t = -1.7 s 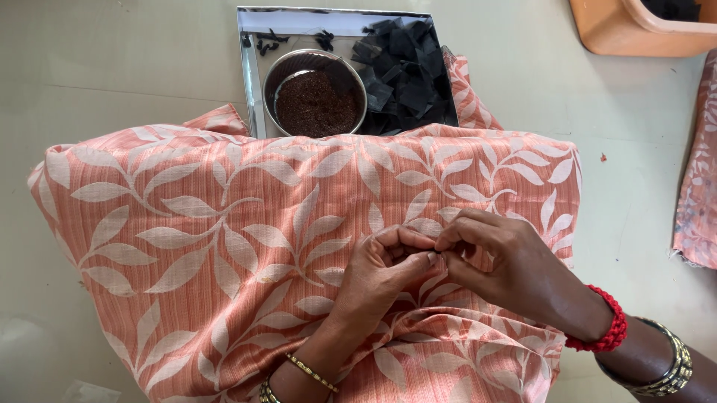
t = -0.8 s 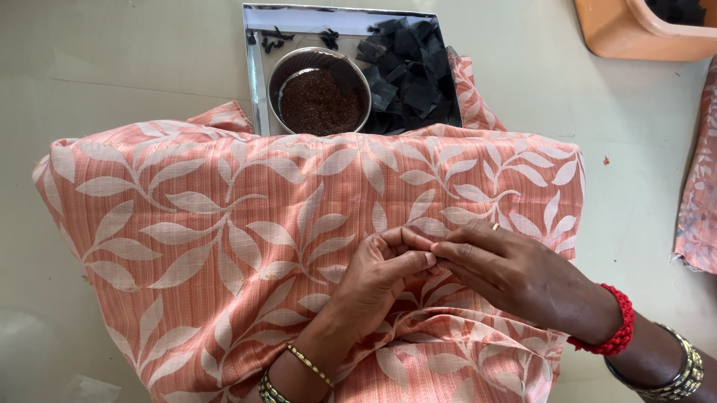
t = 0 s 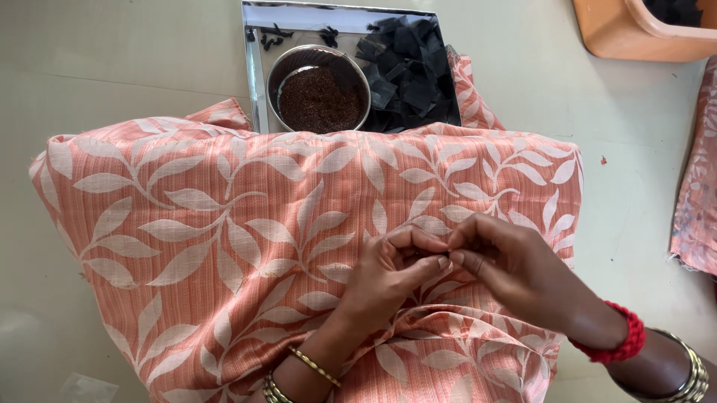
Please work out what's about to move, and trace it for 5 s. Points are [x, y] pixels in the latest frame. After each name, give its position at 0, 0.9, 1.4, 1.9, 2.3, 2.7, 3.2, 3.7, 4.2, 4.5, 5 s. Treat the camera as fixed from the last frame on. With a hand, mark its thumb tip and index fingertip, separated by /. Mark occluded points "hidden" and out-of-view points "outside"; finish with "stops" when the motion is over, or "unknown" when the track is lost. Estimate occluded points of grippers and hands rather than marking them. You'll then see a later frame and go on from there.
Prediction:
small black fabric bundle: hidden hidden [455, 255] hidden hidden hidden hidden [444, 254] [447, 243] hidden hidden
left hand: [441, 263]/[445, 257] [433, 263]/[431, 262] [452, 267]/[451, 258] [433, 253]/[432, 251] [440, 260]/[441, 256] [452, 265]/[448, 256] [437, 258]/[445, 253] [430, 257]/[441, 252] [440, 266]/[445, 255] [446, 270]/[446, 260] [432, 258]/[436, 254]
right hand: [456, 262]/[452, 255] [471, 292]/[439, 259] [465, 254]/[456, 248] [457, 276]/[438, 245] [463, 273]/[449, 245] [463, 245]/[453, 234] [458, 264]/[449, 248] [459, 266]/[453, 252] [461, 264]/[460, 242] [463, 258]/[457, 246] [449, 272]/[442, 251]

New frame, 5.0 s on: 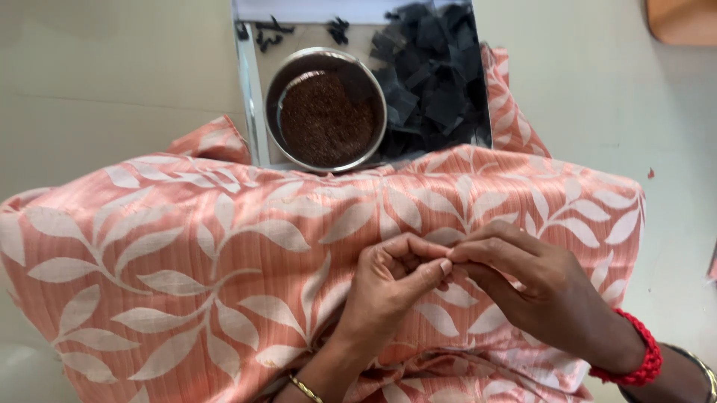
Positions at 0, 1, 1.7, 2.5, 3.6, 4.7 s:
black fabric square: hidden hidden hidden [373, 82] [339, 93] [341, 110]
left hand: [445, 265]/[450, 259] [378, 217]/[382, 206] [382, 212]/[391, 201] [359, 79]/[352, 70] [324, 89]/[326, 87] [335, 108]/[346, 105]
right hand: [465, 278]/[457, 256] [273, 8]/[269, 4] [416, 117]/[409, 107] [391, 79]/[382, 73] [338, 164]/[345, 149] [346, 103]/[344, 96]

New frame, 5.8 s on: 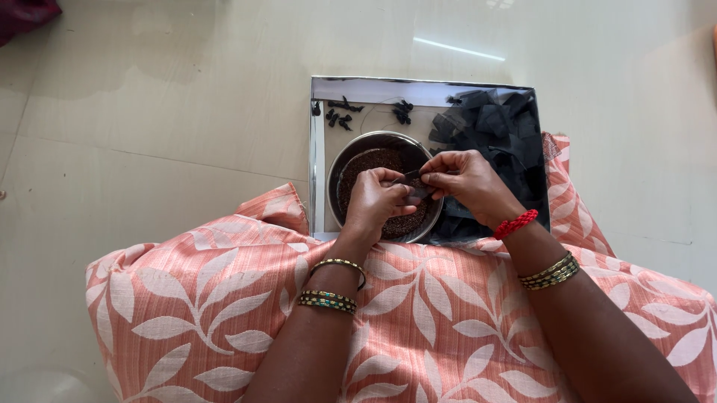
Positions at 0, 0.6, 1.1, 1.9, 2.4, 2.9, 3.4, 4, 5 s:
black fabric square: [412, 185] [412, 182] [413, 184] [411, 186] [412, 178] [412, 179] [415, 177] [417, 171] [425, 165]
left hand: [406, 185]/[407, 178] [405, 184]/[408, 180] [406, 183]/[408, 182] [407, 175]/[407, 179] [412, 177]/[412, 171] [404, 176]/[409, 172] [410, 173]/[412, 173] [412, 165]/[421, 162] [413, 160]/[419, 155]
right hand: [425, 177]/[419, 177] [424, 178]/[417, 177] [421, 180]/[414, 178] [409, 198]/[410, 183] [418, 187]/[417, 179] [422, 175]/[417, 173] [415, 186]/[416, 176] [427, 173]/[422, 167] [441, 174]/[430, 145]

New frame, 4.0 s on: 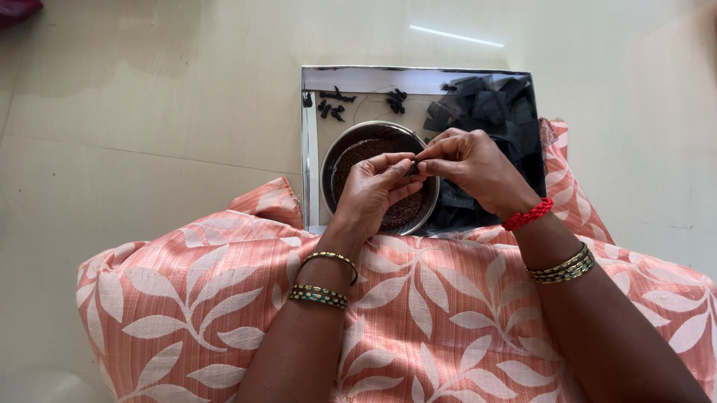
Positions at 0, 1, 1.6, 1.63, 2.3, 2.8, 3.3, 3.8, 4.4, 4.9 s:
black fabric square: [412, 167] [419, 160] [422, 155] [424, 155] [423, 162] [424, 164] [425, 166] [423, 160] stops
left hand: [406, 160]/[416, 158] [407, 155]/[413, 151] [410, 157]/[415, 149] [410, 157]/[416, 149] [411, 163]/[417, 158] [416, 163]/[424, 154] [414, 164]/[421, 155] [422, 169]/[423, 154] [407, 156]/[414, 145] [410, 158]/[416, 150]
right hand: [422, 168]/[416, 162] [435, 170]/[424, 140] [420, 170]/[414, 150] [421, 169]/[415, 151] [423, 171]/[420, 159] [429, 158]/[420, 159] [428, 164]/[424, 160] [430, 155]/[426, 152] [431, 148]/[422, 145] [428, 154]/[419, 150]

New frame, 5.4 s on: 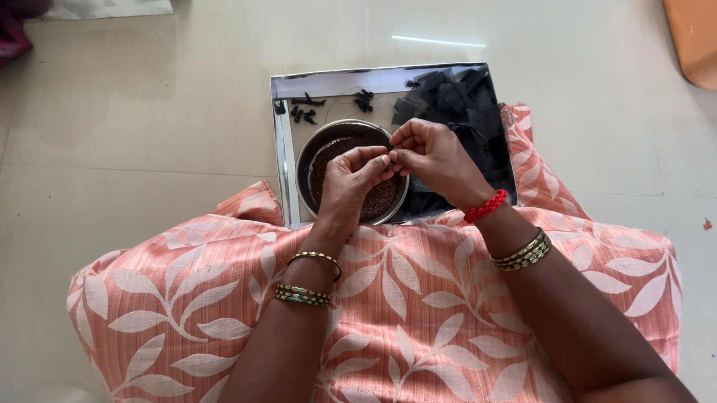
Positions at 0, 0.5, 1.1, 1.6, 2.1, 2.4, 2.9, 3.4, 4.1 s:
black fabric square: [391, 150] [381, 164] [360, 163] [366, 174] [371, 170] [375, 169] [385, 160] stops
left hand: [386, 156]/[390, 150] [372, 155]/[376, 151] [352, 154]/[353, 154] [363, 167]/[368, 165] [365, 165]/[369, 162] [369, 165]/[370, 162] [372, 158]/[383, 152] [380, 162]/[389, 151] [383, 161]/[384, 158]
right hand: [394, 152]/[392, 147] [390, 156]/[386, 156] [378, 187]/[379, 188] [369, 170]/[366, 164] [380, 161]/[376, 154] [384, 166]/[374, 160] [394, 154]/[386, 152] [398, 154]/[389, 148] [378, 185]/[372, 148]

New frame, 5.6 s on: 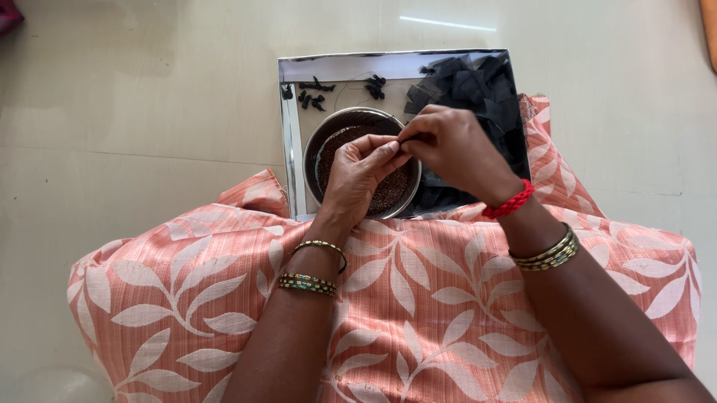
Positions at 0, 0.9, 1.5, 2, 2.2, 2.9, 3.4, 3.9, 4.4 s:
left hand: [392, 142]/[401, 138] [397, 144]/[401, 136] [399, 149]/[402, 145] [394, 151]/[401, 147] [395, 152]/[404, 148] [386, 142]/[391, 138] [397, 148]/[402, 145] [393, 142]/[396, 139] [405, 149]/[408, 142]
right hand: [407, 145]/[402, 136] [402, 157]/[397, 141] [413, 141]/[404, 140] [407, 156]/[410, 145] [410, 157]/[410, 154] [405, 144]/[401, 127] [413, 147]/[409, 142] [406, 145]/[399, 139] [412, 151]/[417, 147]

